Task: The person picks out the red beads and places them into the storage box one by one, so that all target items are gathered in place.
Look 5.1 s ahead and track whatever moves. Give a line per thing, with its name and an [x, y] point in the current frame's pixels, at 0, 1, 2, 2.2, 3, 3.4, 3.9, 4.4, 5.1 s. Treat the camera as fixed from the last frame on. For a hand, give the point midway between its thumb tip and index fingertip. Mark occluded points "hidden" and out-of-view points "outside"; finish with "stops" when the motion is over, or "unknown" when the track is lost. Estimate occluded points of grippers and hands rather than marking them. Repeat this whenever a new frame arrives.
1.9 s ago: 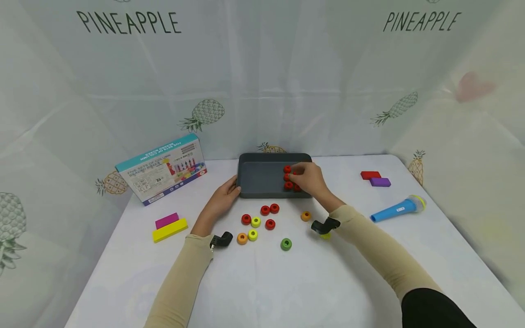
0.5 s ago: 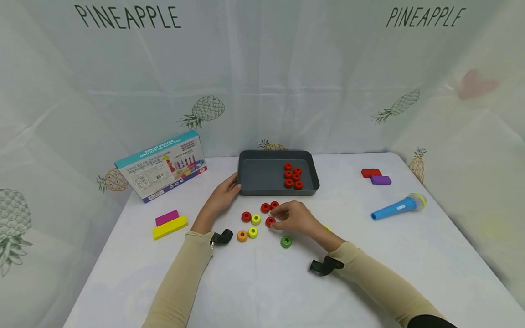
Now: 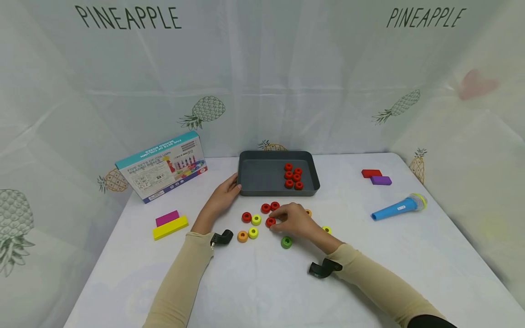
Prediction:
red bead: [271, 222] [272, 202] [275, 176] [275, 176] [274, 179] [274, 180] stops
right hand: [271, 226] [273, 204] [275, 177] [276, 178] [276, 180] [275, 180] [276, 181] [277, 181] [278, 187]

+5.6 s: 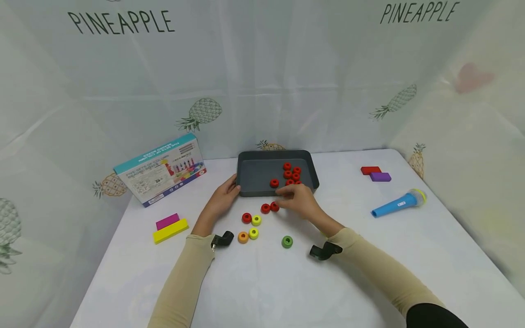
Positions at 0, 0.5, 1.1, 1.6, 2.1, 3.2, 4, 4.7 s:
red bead: [275, 207] [275, 207] [275, 206] [274, 205] [275, 193] [273, 170] [272, 174] [272, 176]
right hand: [277, 200] [275, 207] [276, 208] [276, 206] [276, 194] [274, 170] stops

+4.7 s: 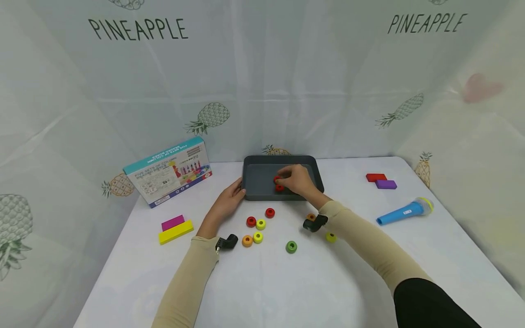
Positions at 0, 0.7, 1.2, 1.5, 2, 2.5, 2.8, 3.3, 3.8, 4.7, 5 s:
red bead: [270, 213] [270, 213] [270, 213] [269, 212] [269, 212] [270, 210] [270, 198] [269, 181] [275, 170] stops
right hand: [278, 178] [275, 196] [274, 210] [272, 215] [271, 215] [271, 212] [271, 201] [270, 183] [276, 171] stops

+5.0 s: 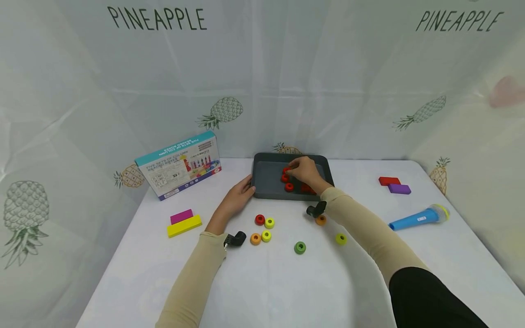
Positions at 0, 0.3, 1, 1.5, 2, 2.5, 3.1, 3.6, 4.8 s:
red bead: [259, 220] [259, 220] [259, 220] [259, 220] [260, 220] [260, 220] [263, 206] [267, 188] [268, 186]
right hand: [289, 170] [290, 170] [277, 188] [261, 216] [259, 223] [260, 223] [263, 210] [267, 191] [268, 187]

